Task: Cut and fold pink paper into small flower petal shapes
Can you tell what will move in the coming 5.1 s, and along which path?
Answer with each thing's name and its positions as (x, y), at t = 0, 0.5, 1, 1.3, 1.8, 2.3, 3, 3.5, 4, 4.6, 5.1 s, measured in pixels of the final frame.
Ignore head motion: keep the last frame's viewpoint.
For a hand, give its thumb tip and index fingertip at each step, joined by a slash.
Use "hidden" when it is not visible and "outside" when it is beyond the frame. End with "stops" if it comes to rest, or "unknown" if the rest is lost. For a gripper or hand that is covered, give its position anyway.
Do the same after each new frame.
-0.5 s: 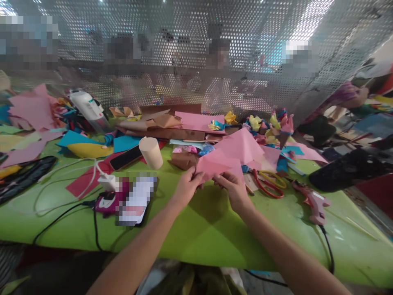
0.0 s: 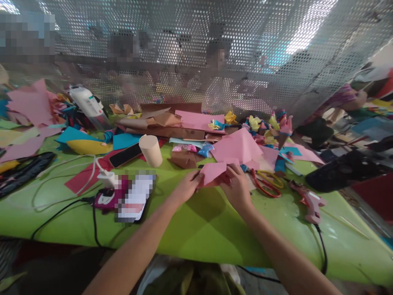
folded pink paper square: (212, 174) (215, 177) (212, 173) (211, 176) (209, 175) (211, 181) (210, 179) (207, 171) (212, 182) (207, 167) (207, 170)
left hand: (206, 173)/(207, 178) (206, 171)/(207, 168) (201, 175)/(201, 167) (197, 175)/(203, 169) (192, 175)/(199, 169) (197, 178)/(207, 171) (205, 177)/(205, 181) (198, 170)/(200, 172) (204, 177)/(206, 178) (197, 167)/(199, 166) (195, 169)/(203, 161)
right hand: (219, 178)/(218, 177) (222, 166)/(221, 168) (215, 164)/(215, 165) (213, 170)/(211, 166) (218, 174)/(211, 160) (208, 175)/(209, 175) (212, 174)/(213, 175) (217, 165)/(216, 161) (211, 170)/(210, 172) (215, 166)/(215, 155) (215, 172)/(212, 159)

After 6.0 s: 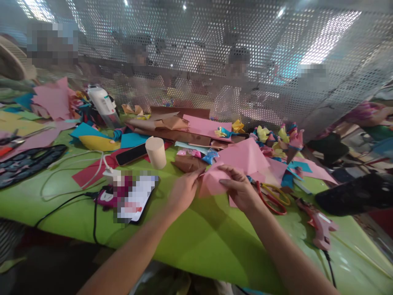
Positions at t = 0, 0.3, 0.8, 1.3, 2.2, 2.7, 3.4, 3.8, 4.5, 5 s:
folded pink paper square: (213, 180) (213, 179) (212, 174) (208, 183) (213, 187) (214, 188) (214, 189) (217, 186) stops
left hand: (197, 179)/(206, 169) (195, 180)/(206, 169) (193, 178)/(201, 166) (201, 180)/(206, 170) (197, 179)/(210, 170) (203, 182)/(212, 175) (201, 182)/(209, 174) (202, 182)/(211, 173) (207, 185)/(217, 175) (212, 185)/(216, 175)
right hand: (220, 180)/(219, 170) (220, 182)/(216, 163) (219, 177)/(220, 159) (215, 180)/(210, 172) (216, 182)/(214, 173) (218, 180)/(216, 177) (218, 178)/(218, 175) (218, 179)/(222, 164) (218, 184)/(215, 182) (215, 182)/(213, 178)

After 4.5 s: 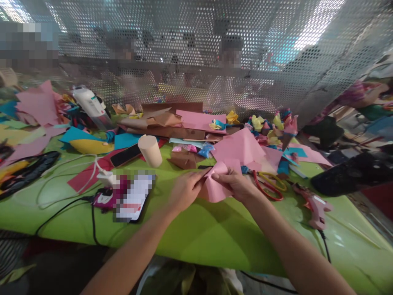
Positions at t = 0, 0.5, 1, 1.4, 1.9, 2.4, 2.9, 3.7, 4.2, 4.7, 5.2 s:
folded pink paper square: (216, 183) (215, 180) (209, 168) (207, 169) (208, 169) (206, 173) (206, 177) (204, 181) (196, 176) (198, 179) (203, 181)
left hand: (202, 179)/(212, 168) (207, 178)/(211, 169) (197, 173)/(202, 162) (199, 175)/(204, 163) (202, 176)/(206, 165) (204, 178)/(210, 167) (205, 179)/(213, 175) (200, 172)/(204, 172) (192, 164)/(192, 165) (193, 166)/(192, 167) (197, 171)/(200, 168)
right hand: (212, 177)/(210, 175) (210, 176)/(208, 171) (210, 170)/(214, 160) (206, 174)/(204, 168) (207, 174)/(204, 172) (208, 174)/(204, 174) (207, 175)/(205, 176) (207, 174)/(206, 174) (212, 170)/(209, 163) (216, 172)/(216, 170) (216, 168)/(217, 163)

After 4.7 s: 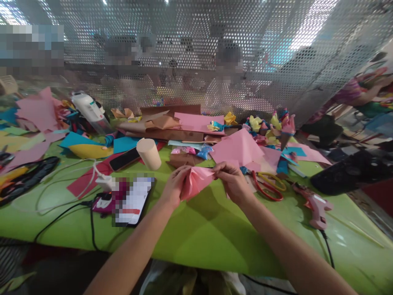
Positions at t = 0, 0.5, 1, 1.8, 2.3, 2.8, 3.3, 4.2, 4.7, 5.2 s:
folded pink paper square: (196, 181) (202, 183) (201, 186) (200, 187) (201, 195) (200, 194) (200, 193) (198, 197) (199, 197) (204, 187)
left hand: (191, 168)/(191, 169) (195, 173)/(199, 170) (195, 174)/(195, 176) (192, 176)/(197, 180) (204, 181)/(201, 189) (203, 179)/(196, 187) (203, 178)/(201, 184) (202, 179)/(198, 186) (201, 178)/(201, 186) (196, 176)/(204, 174)
right hand: (215, 173)/(214, 172) (214, 170)/(215, 165) (216, 173)/(218, 170) (210, 172)/(212, 177) (208, 174)/(212, 178) (211, 171)/(214, 175) (211, 170)/(214, 174) (207, 174)/(211, 176) (204, 180)/(208, 181) (211, 173)/(215, 176)

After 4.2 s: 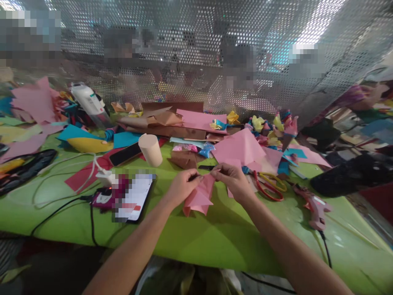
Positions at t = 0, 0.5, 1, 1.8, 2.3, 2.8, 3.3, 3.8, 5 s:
folded pink paper square: (200, 195) (201, 195) (207, 185) (213, 185) (205, 172) (215, 177) (215, 176) (212, 175) (205, 178)
left hand: (204, 177)/(200, 184) (204, 176)/(203, 184) (199, 174)/(207, 172) (203, 173)/(203, 174) (194, 166)/(195, 167) (202, 176)/(204, 177) (206, 174)/(206, 169) (203, 173)/(206, 170) (199, 173)/(202, 172)
right hand: (210, 172)/(213, 174) (207, 178)/(210, 180) (215, 171)/(218, 174) (213, 174)/(215, 172) (215, 174)/(212, 168) (214, 172)/(213, 168) (217, 170)/(221, 171) (213, 173)/(216, 171) (216, 167)/(219, 166)

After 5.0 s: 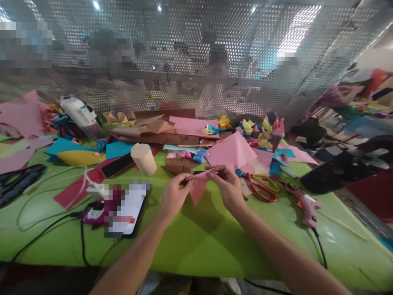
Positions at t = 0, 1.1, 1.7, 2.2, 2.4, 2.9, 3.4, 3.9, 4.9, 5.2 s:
folded pink paper square: (199, 184) (197, 184) (197, 185) (200, 187) (199, 189) (194, 193) (193, 194) (198, 187) (206, 188) (202, 187)
left hand: (193, 180)/(196, 179) (190, 175)/(192, 178) (192, 175)/(193, 177) (195, 178)/(196, 178) (196, 178)/(197, 178) (195, 179)/(195, 181) (196, 181)/(195, 179) (196, 183)/(198, 183) (201, 193)/(197, 199) (195, 186)/(192, 188)
right hand: (209, 174)/(212, 172) (209, 174)/(213, 169) (217, 167)/(211, 168) (210, 173)/(212, 176) (209, 174)/(210, 176) (207, 175)/(204, 179) (204, 179)/(205, 182) (201, 181)/(201, 179) (204, 179)/(204, 182) (204, 178)/(206, 179)

